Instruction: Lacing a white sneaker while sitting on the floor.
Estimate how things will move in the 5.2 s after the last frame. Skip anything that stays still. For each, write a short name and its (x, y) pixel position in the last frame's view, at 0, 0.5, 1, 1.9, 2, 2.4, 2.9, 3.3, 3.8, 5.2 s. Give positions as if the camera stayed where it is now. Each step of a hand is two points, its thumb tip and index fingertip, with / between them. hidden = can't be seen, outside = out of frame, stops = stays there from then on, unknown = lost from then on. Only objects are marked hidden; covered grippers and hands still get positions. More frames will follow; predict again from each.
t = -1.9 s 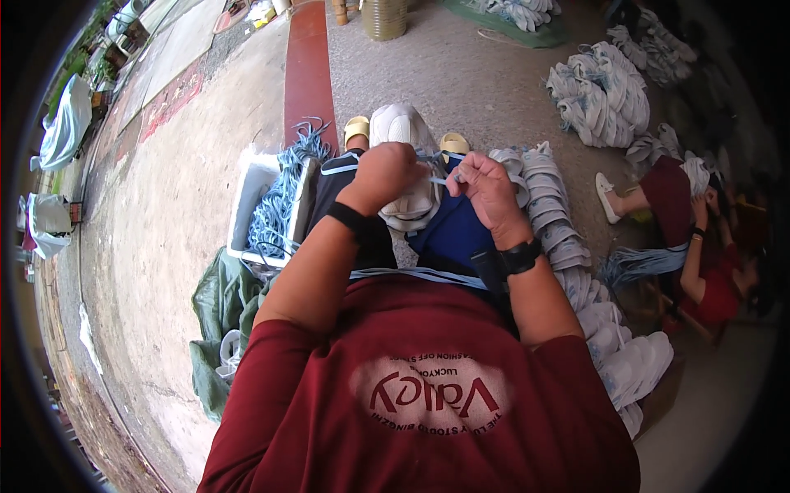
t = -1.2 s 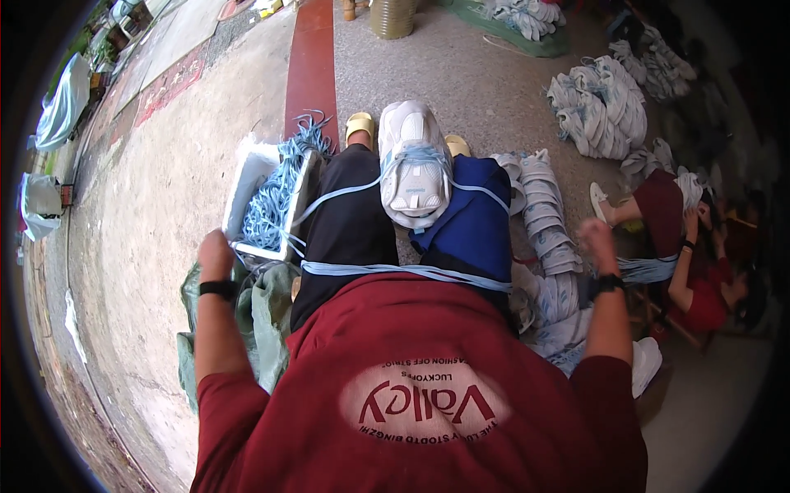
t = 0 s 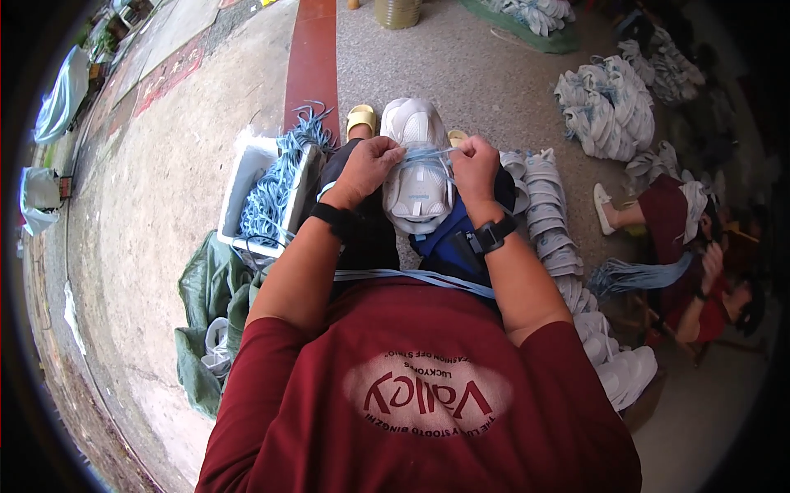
left hand: (403, 150)/(400, 157) (418, 144)/(411, 156) (404, 158)/(394, 165) (338, 176)/(328, 178) (348, 192)/(337, 191) (323, 194)/(317, 197) (282, 201)/(280, 203) (215, 245)/(215, 244) (222, 280)/(218, 287) (380, 179)/(370, 181)
right hand: (456, 152)/(459, 153) (446, 139)/(448, 152) (447, 161)/(460, 177) (522, 177)/(525, 180) (515, 187)/(522, 190) (509, 204)/(520, 206) (536, 202)/(537, 200) (597, 239)/(599, 242) (603, 285)/(604, 287) (441, 164)/(451, 171)

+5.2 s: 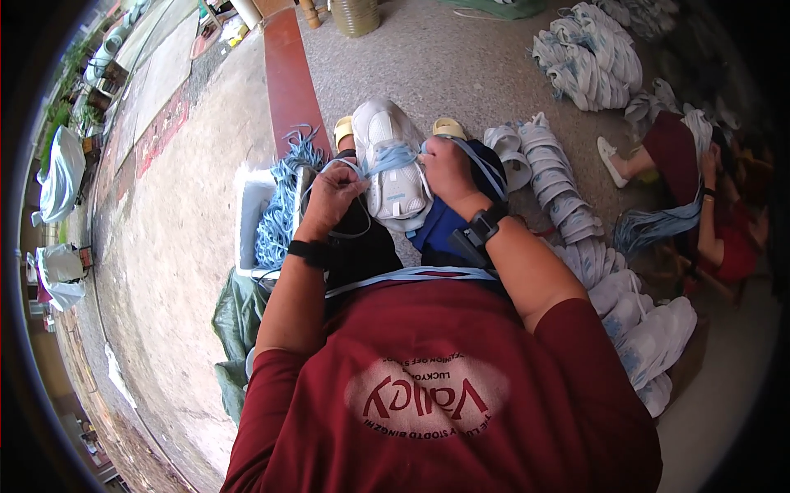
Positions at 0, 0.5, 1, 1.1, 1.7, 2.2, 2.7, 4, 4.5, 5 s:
left hand: (364, 185)/(354, 190) (404, 201)/(404, 194) (400, 186)/(404, 177) (400, 188)/(404, 180) (414, 172)/(410, 166) (407, 180)/(404, 181) (285, 163)/(289, 172) (314, 170)/(315, 178) (339, 170)/(338, 180) (371, 167)/(366, 166)
right hand: (419, 156)/(431, 160) (419, 163)/(428, 163) (429, 159)/(427, 158) (430, 159)/(425, 154) (427, 163)/(425, 160) (418, 154)/(408, 136) (416, 168)/(403, 154) (407, 148)/(406, 147) (416, 158)/(411, 150) (397, 183)/(390, 166)

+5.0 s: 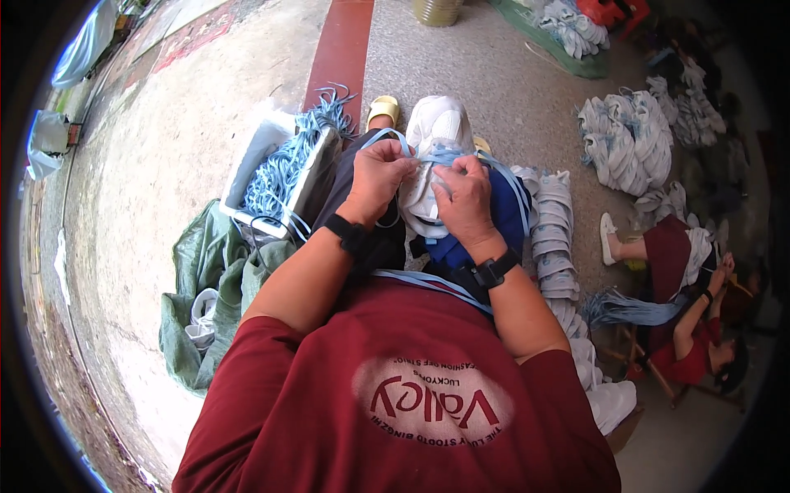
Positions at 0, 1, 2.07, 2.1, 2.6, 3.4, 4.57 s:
left hand: (417, 161)/(413, 158) (420, 176)/(418, 168) (433, 189)/(429, 187) (431, 187)/(426, 187) (422, 180)/(416, 185) (420, 177)/(418, 178) (427, 186)/(422, 185)
right hand: (437, 187)/(437, 169) (434, 173)/(432, 171) (462, 177)/(461, 177) (460, 177)/(461, 178) (453, 204)/(451, 204) (469, 192)/(464, 189) (466, 200)/(461, 199)

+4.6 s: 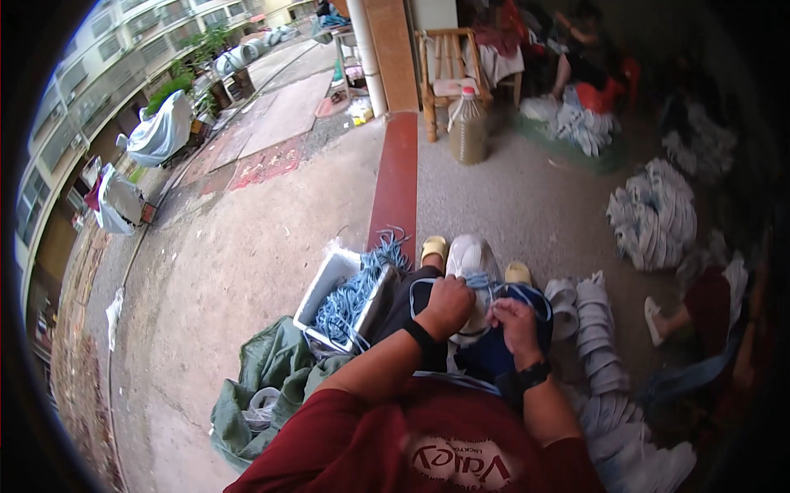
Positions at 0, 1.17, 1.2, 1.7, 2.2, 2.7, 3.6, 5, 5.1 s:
left hand: (464, 302)/(461, 303) (480, 287)/(481, 282) (482, 284)/(483, 280) (496, 341)/(498, 337) (497, 345)/(498, 340) (488, 352)/(489, 348) (463, 291)/(458, 290) (349, 296)/(342, 281) (403, 289)/(400, 280)
right hand: (495, 310)/(490, 309) (509, 293)/(507, 291) (509, 292)/(506, 290) (491, 290)/(492, 292) (483, 290)/(487, 292) (489, 292)/(489, 294) (479, 297)/(480, 292) (571, 323)/(576, 316) (535, 303)/(538, 295)

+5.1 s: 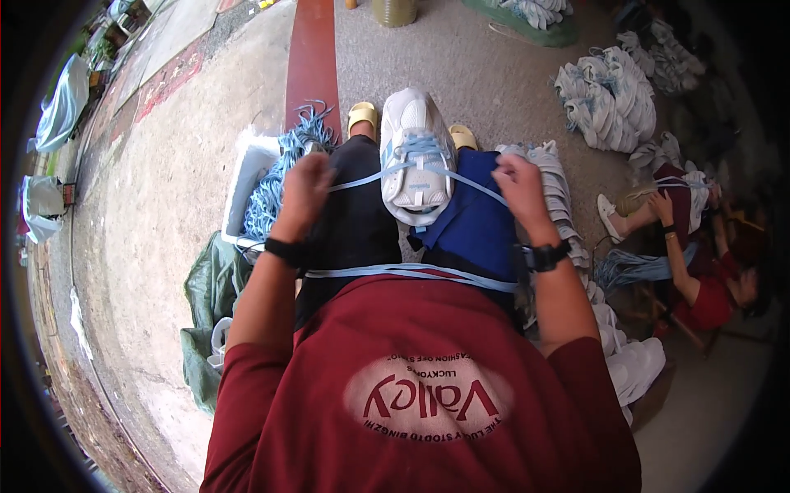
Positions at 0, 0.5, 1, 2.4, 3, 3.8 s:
left hand: (330, 171)/(325, 161) (390, 133)/(386, 137) (398, 148)/(395, 151) (390, 155)/(387, 161) (410, 174)/(386, 157) (361, 185)/(348, 188)
right hand: (494, 174)/(497, 165) (445, 146)/(447, 152) (451, 154)/(449, 151) (441, 155)/(447, 164) (522, 181)/(530, 172) (446, 180)/(458, 156)

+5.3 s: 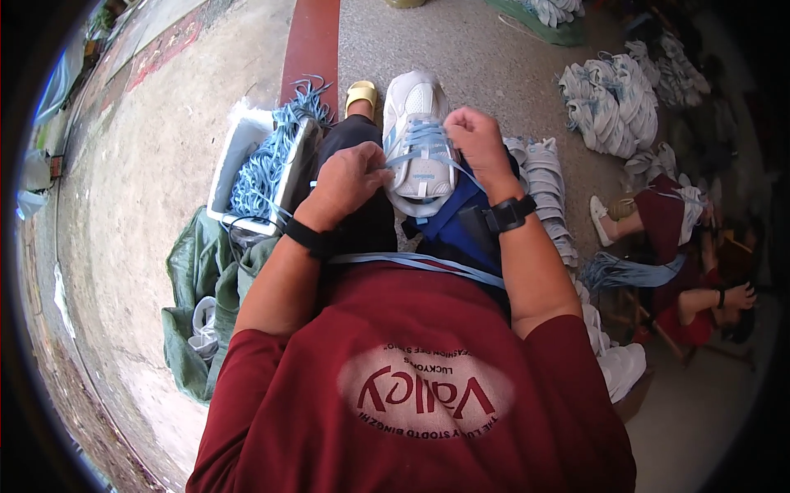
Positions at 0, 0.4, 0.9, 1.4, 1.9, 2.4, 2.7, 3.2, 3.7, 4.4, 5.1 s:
left hand: (387, 173)/(377, 166) (384, 173)/(375, 166) (387, 170)/(376, 165) (387, 171)/(375, 165) (400, 163)/(391, 162) (358, 160)/(349, 161) (365, 166)/(356, 166) (370, 176)/(363, 174) (362, 161)/(357, 158) (366, 171)/(363, 166) (368, 171)/(362, 168)
right hand: (450, 130)/(448, 129) (449, 149)/(447, 144) (457, 132)/(458, 142) (461, 144)/(456, 145) (453, 128)/(454, 139) (442, 157)/(448, 144) (439, 153)/(440, 144) (445, 147)/(449, 144) (436, 147)/(435, 144) (460, 142)/(459, 138) (456, 148)/(463, 153)

